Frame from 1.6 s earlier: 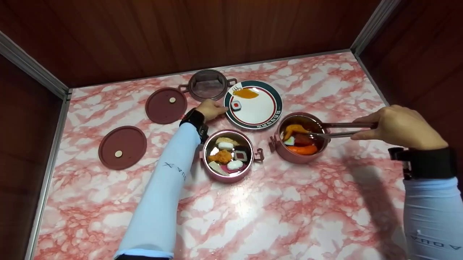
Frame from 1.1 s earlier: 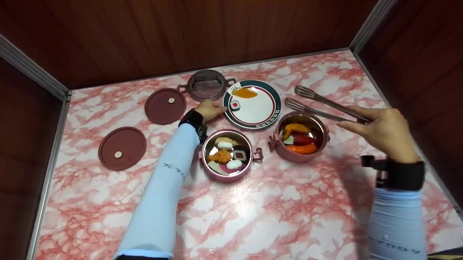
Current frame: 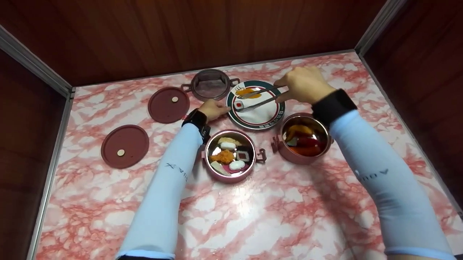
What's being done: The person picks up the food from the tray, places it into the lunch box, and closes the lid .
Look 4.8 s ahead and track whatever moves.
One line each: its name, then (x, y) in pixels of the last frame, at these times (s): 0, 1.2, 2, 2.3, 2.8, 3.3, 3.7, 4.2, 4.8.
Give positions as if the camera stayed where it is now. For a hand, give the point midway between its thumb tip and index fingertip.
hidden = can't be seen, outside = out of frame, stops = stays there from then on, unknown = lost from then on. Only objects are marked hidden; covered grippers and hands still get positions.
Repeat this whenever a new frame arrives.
metal tongs: (260, 97) (262, 97) (318, 111) (334, 123) (340, 131) (342, 132) (341, 132) (342, 121) (318, 91)
sushi roll piece with red center: (239, 105) (238, 102) (282, 108) (298, 118) (306, 125) stops
right hand: (279, 93) (278, 96) (340, 113) (356, 127) (358, 134) (360, 135) (361, 135) (360, 125) (333, 96)

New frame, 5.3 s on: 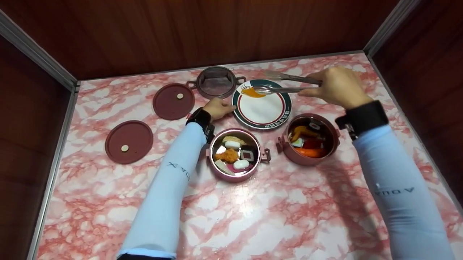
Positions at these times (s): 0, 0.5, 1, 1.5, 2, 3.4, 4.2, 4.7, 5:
metal tongs: (289, 84) (273, 89) (271, 90) (272, 90) (284, 87) (344, 143) (349, 126) (354, 136) (352, 136)
orange-brown fried food piece: (253, 92) (253, 92) (253, 92) (253, 94) (259, 90) (314, 141) (311, 142) stops
left hand: (238, 109) (238, 108) (238, 108) (238, 108) (238, 108) (239, 108) (238, 109) (230, 109) (218, 116)
right hand: (305, 87) (289, 92) (287, 92) (287, 91) (302, 89) (366, 147) (366, 138) (366, 148) (366, 146)

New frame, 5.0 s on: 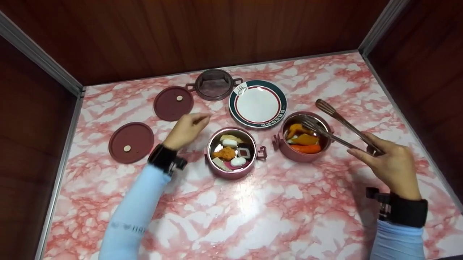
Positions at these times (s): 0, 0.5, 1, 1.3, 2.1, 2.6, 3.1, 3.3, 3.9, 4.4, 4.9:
metal tongs: (343, 131) (328, 110) (303, 97) (289, 96) (277, 101) stops
left hand: (214, 115) (200, 140) (196, 151) (195, 154) (195, 156) (194, 156) (181, 147) (169, 144) (124, 139) (115, 143) (120, 147)
right hand: (358, 140) (343, 115) (319, 97) (307, 94) (296, 101) (293, 96) (300, 80) (298, 92) (274, 122) (262, 130) (260, 130)

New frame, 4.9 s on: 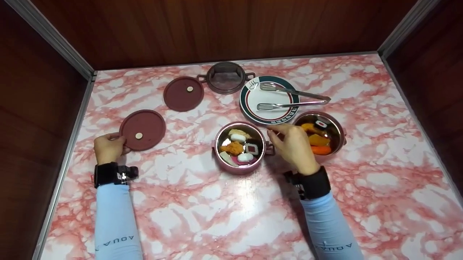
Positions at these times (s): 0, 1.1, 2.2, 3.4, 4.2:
round maroon lid with white valve: (143, 130) (215, 138) (243, 132) (238, 145) (238, 145)
left hand: (128, 133) (199, 121) (224, 126) (224, 131) (224, 131)
right hand: (270, 127) (265, 125) (273, 115) (264, 136) (265, 136)

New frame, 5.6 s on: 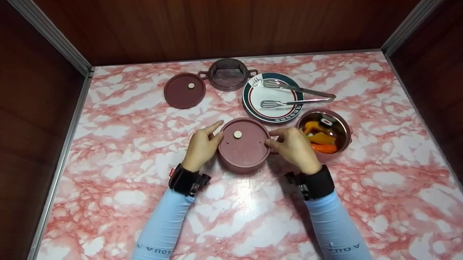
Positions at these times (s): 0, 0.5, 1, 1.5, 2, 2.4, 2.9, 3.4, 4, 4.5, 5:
round maroon lid with white valve: (244, 143) (244, 142) (242, 143) (242, 143) (242, 143) (242, 143) (242, 143) (242, 144) (236, 143) stops
pink lunch box bowl with latches: (244, 148) (244, 148) (243, 148) (242, 148) (242, 148) (241, 148) (241, 148) (241, 148) (235, 147) (234, 150) (233, 150)
left hand: (227, 125) (228, 125) (232, 134) (236, 142) (237, 143) (232, 139) (232, 139) (232, 140) (229, 141) (227, 145) (187, 98)
right hand: (269, 136) (267, 138) (262, 139) (261, 139) (261, 139) (265, 135) (262, 140) (261, 140) (256, 139) (255, 142) (258, 133)

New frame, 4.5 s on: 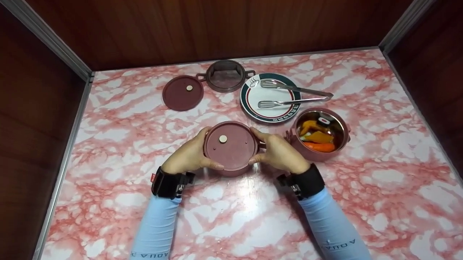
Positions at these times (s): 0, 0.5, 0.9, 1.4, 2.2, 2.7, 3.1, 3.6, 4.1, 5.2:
round maroon lid with white valve: (183, 93) (183, 93) (183, 92) (183, 94) (234, 96) (267, 102) (286, 109) (308, 119) (321, 122) (322, 129)
left hand: (224, 146) (185, 100) (171, 95) (168, 94) (211, 91) (254, 109) (274, 114) (281, 110) (299, 116) (302, 125)
right hand: (252, 143) (255, 133) (273, 122) (281, 119) (292, 112) (298, 108) (317, 104) (341, 106) (352, 116) (348, 119)

